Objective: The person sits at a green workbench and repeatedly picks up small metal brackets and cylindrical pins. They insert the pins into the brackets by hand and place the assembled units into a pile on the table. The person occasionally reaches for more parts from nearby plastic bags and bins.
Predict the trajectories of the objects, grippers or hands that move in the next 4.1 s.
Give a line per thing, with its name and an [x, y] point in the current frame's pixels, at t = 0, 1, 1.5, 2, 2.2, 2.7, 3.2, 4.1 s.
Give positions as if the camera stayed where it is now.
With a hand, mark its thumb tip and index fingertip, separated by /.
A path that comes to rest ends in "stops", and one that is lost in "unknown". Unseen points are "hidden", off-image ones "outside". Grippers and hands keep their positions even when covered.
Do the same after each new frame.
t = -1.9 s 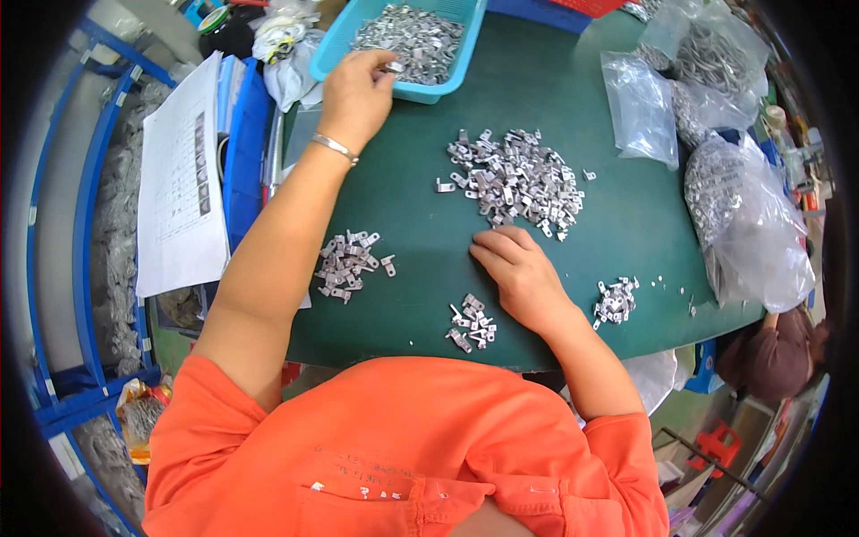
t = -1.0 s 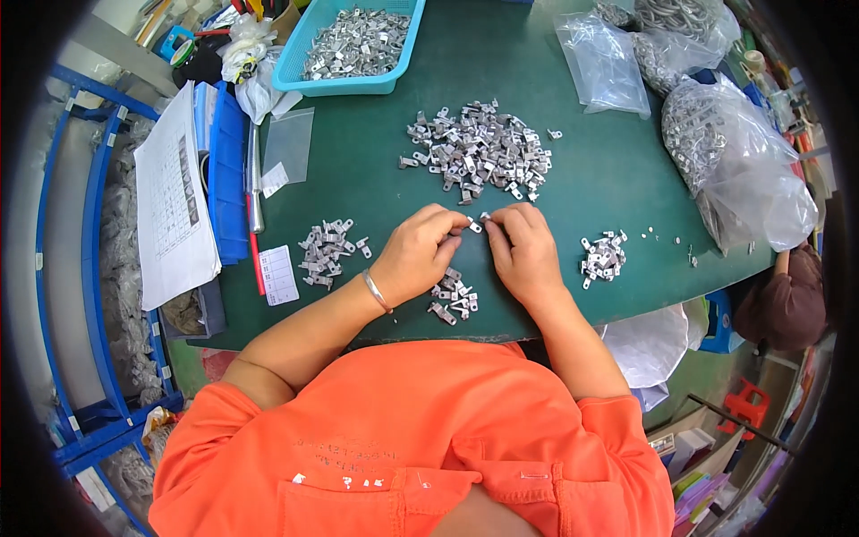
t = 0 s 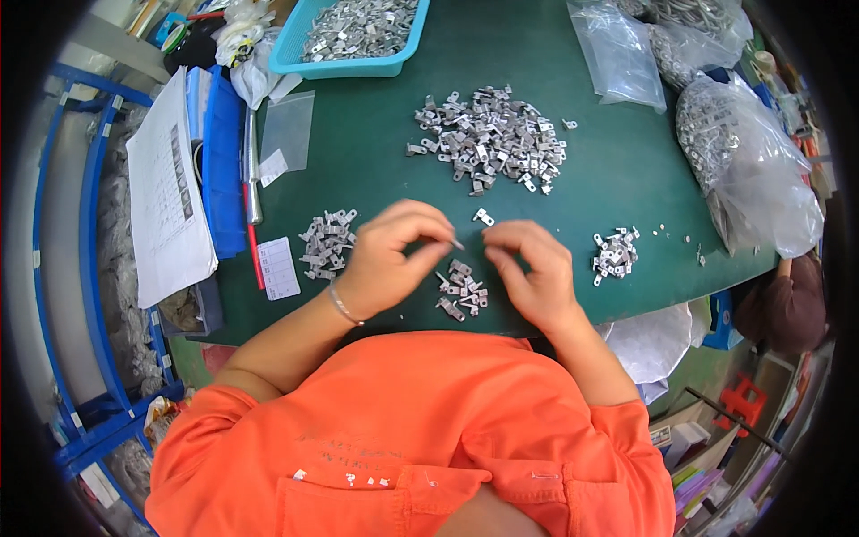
small metal bracket: [456, 243] [331, 201] stops
small metal bracket: [483, 216] [474, 251] [465, 225] [332, 53] hidden hidden hidden hidden
left hand: [436, 242]/[440, 233] [459, 254]/[463, 243] [451, 256]/[451, 237] [343, 52]/[337, 31] [408, 91]/[405, 68] [459, 167]/[452, 127] [458, 150]/[460, 144] [450, 155]/[452, 151]
right hand: [491, 249]/[491, 236] [490, 247]/[488, 240] [471, 239]/[476, 228] [494, 200]/[495, 192] [496, 211]/[492, 198] [498, 187]/[496, 172] [615, 22]/outside outside

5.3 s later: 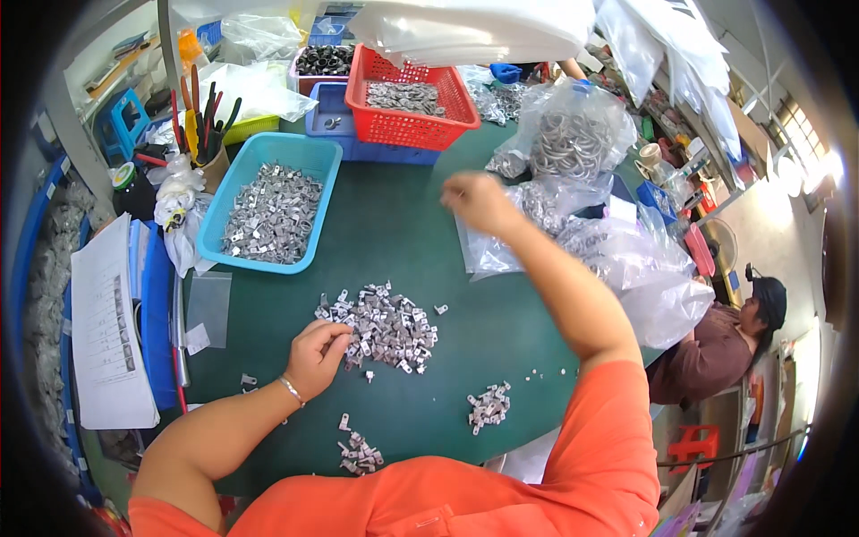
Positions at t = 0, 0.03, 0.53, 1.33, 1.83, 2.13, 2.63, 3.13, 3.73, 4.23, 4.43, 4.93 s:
small metal bracket: [344, 422] [344, 422] [344, 422] [344, 422] [344, 422] [344, 422] [344, 422] [344, 422] [371, 414] [363, 435] [362, 434] hidden
small metal bracket: hidden hidden [341, 374] [368, 380] [371, 401] [369, 417] [376, 423] [240, 395] hidden hidden hidden hidden
small metal bracket: hidden hidden hidden hidden [374, 374] [374, 374] [374, 374] [374, 374] [374, 374] [374, 380] [375, 382] [380, 411]
left hand: [348, 336]/[350, 332] [347, 335]/[350, 330] [333, 378]/[333, 369] [350, 383]/[354, 373] [353, 400]/[358, 394] [357, 420]/[359, 412] [363, 424]/[366, 417] [232, 393]/[234, 391] [242, 390]/[242, 384] [355, 441]/[356, 436] [351, 445]/[353, 439] [362, 446]/[365, 436]
right hand: [464, 189]/[464, 181] [444, 224]/[443, 213] [398, 397]/[389, 373] [373, 393]/[375, 369] [376, 405]/[374, 389] [374, 419]/[370, 407] [384, 423]/[380, 415] [385, 410]/[376, 404] [382, 415]/[380, 418] [380, 385]/[374, 378] [384, 375]/[380, 372] [393, 413]/[389, 408]

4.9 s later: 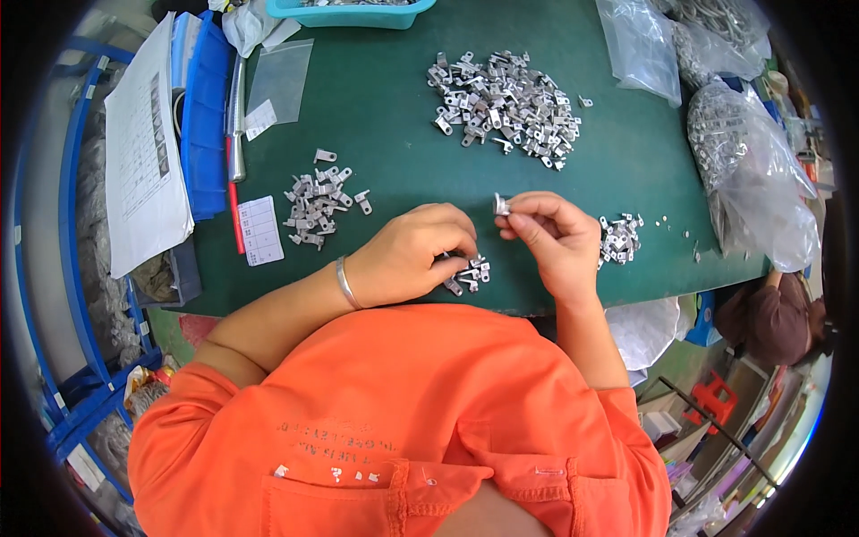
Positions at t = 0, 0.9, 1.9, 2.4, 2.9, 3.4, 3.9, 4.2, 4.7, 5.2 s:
small metal bracket: [501, 205] [487, 216] [463, 191] [476, 220] [306, 185] hidden hidden hidden hidden hidden
small metal bracket: hidden hidden hidden hidden hidden [443, 206] [453, 229] [485, 218] hidden hidden
left hand: [463, 255]/[470, 241] [394, 219]/[391, 190] [455, 218]/[452, 198] [458, 231]/[459, 223] [298, 182]/[301, 176] [425, 229]/[427, 193] [442, 243]/[443, 234] [438, 227]/[441, 212] [446, 258]/[448, 249] [355, 199]/[354, 179]
right hand: [513, 214]/[511, 205] [499, 208]/[494, 199] [476, 193]/[473, 180] [482, 233]/[489, 204] [453, 131]/[465, 132] [463, 211]/[465, 206] [467, 241]/[463, 235] [498, 227]/[495, 225] [500, 219]/[494, 214] [492, 151]/[485, 132]

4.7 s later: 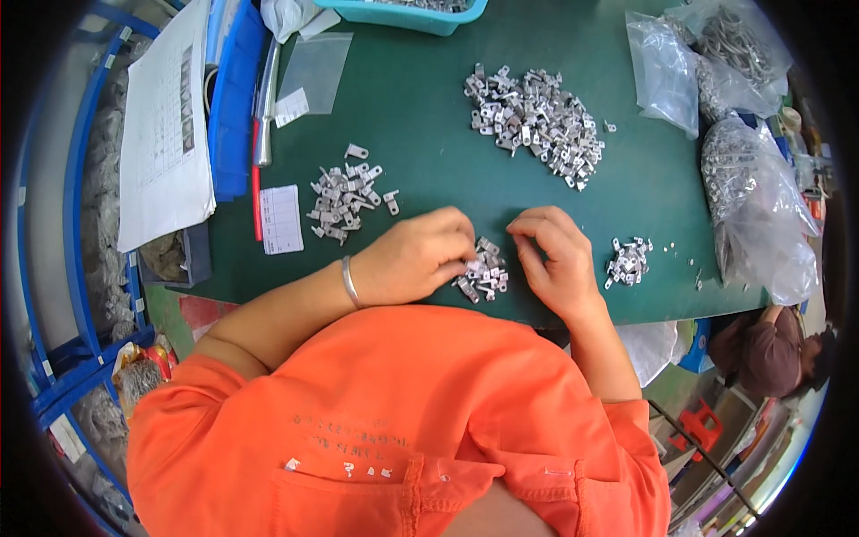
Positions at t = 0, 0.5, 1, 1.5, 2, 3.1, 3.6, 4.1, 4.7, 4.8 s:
small metal bracket: [391, 201] [392, 202] [410, 195] [450, 214] [340, 161] hidden hidden hidden hidden hidden
small metal bracket: hidden hidden hidden [510, 161] [507, 159] [512, 226] [506, 229] [499, 223] hidden hidden
small metal bracket: hidden hidden hidden hidden hidden [517, 160] [517, 160] [517, 160] [518, 186] [523, 191]
left hand: [466, 265]/[470, 256] [383, 197]/[386, 178] [400, 199]/[402, 189] [429, 217]/[431, 208] [338, 174]/[336, 161] [489, 214]/[498, 208] [484, 217]/[495, 213] [485, 210]/[491, 203] [468, 135]/[475, 123] [488, 171]/[496, 164]
right hand: [521, 233]/[518, 227] [520, 166]/[515, 146] [473, 203]/[478, 184] [455, 228]/[468, 207] [512, 186]/[514, 167] [523, 224]/[544, 218] [516, 228]/[537, 226] [513, 225]/[523, 223] [525, 192]/[516, 196] [530, 196]/[519, 200]

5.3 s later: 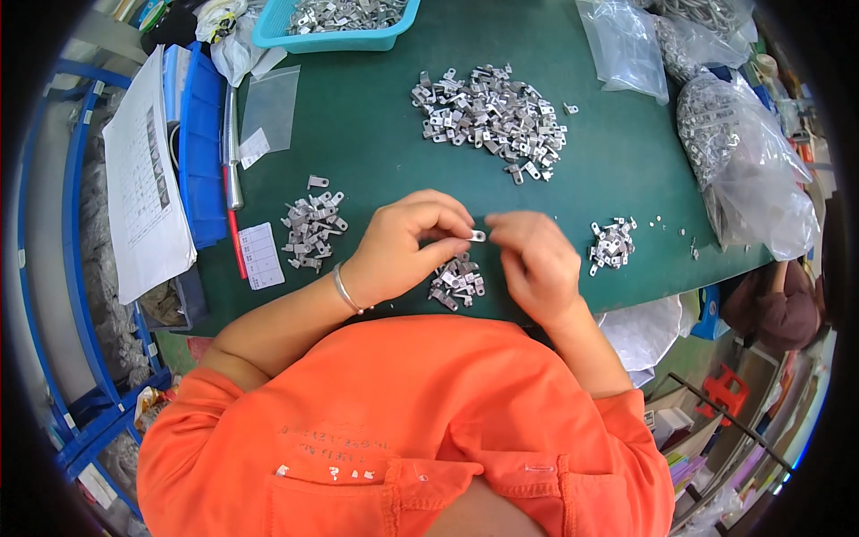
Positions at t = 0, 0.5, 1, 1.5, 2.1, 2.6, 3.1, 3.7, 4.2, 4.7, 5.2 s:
small metal bracket: [515, 173] [492, 207] [465, 235] [460, 211] hidden hidden hidden hidden hidden hidden hidden
small metal bracket: hidden hidden hidden [512, 177] [505, 209] [484, 227] [435, 240] hidden hidden hidden hidden
small metal bracket: hidden hidden hidden hidden hidden [551, 171] [526, 188] [486, 232] [459, 237] hidden hidden
small metal bracket: hidden hidden hidden hidden hidden hidden hidden hidden [518, 192] [492, 229] [314, 208]
left hand: [462, 240]/[466, 231] [458, 241]/[463, 210] [456, 234]/[458, 225] [436, 194]/[445, 205] [347, 16]/[361, 15] [472, 228]/[478, 211] [426, 251]/[441, 217] [468, 245]/[476, 234] [456, 244]/[462, 226] [480, 244]/[481, 223] [316, 210]/[313, 199]
right hand: [505, 228]/[508, 223] [508, 216]/[511, 212] [519, 221]/[518, 212] [522, 188]/[528, 180] [507, 219]/[523, 217] [523, 223]/[524, 217] [534, 196]/[537, 187] [522, 221]/[520, 212] [531, 196]/[531, 185] [503, 240]/[510, 231] [488, 149]/[492, 136]

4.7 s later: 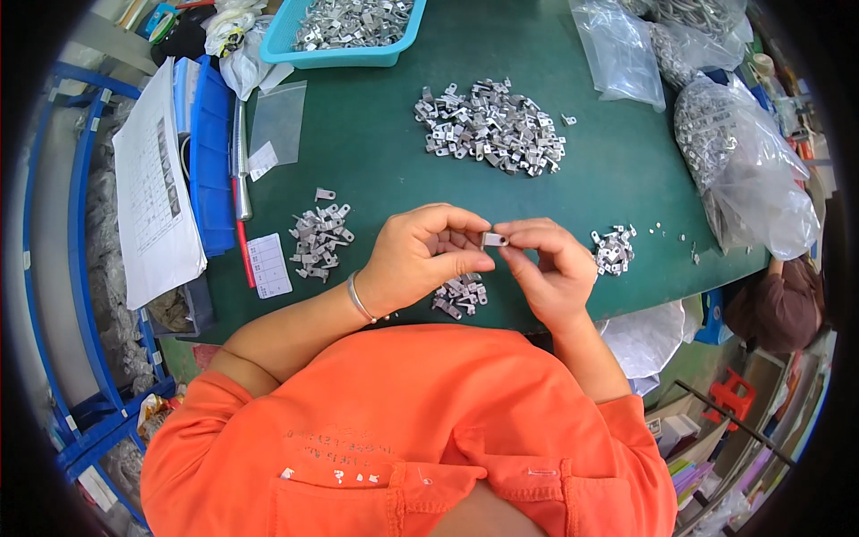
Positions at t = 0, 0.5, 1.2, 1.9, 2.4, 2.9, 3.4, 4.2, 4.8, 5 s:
small metal bracket: [493, 239] [320, 221] hidden hidden hidden hidden hidden hidden hidden hidden
small metal bracket: hidden hidden [475, 187] [464, 242] [459, 249] [459, 249] hidden hidden hidden hidden
small metal bracket: hidden hidden hidden [504, 179] [503, 186] [524, 237] [457, 244] [451, 239] [458, 244] [458, 243]
left hand: [481, 254]/[482, 233] [323, 222]/[320, 211] [341, 213]/[339, 196] [455, 252]/[464, 229] [442, 267]/[452, 262] [438, 267]/[451, 262] [444, 255]/[454, 232] [434, 230]/[439, 216] [441, 237]/[445, 223] [443, 233]/[445, 220]
right hand: [504, 249]/[509, 241] [488, 161]/[491, 149] [487, 195]/[486, 182] [479, 243]/[476, 237] [515, 182]/[517, 173] [525, 233]/[526, 218] [472, 265]/[466, 253] [535, 400]/[525, 395] [542, 408]/[525, 403] [527, 426]/[501, 427]

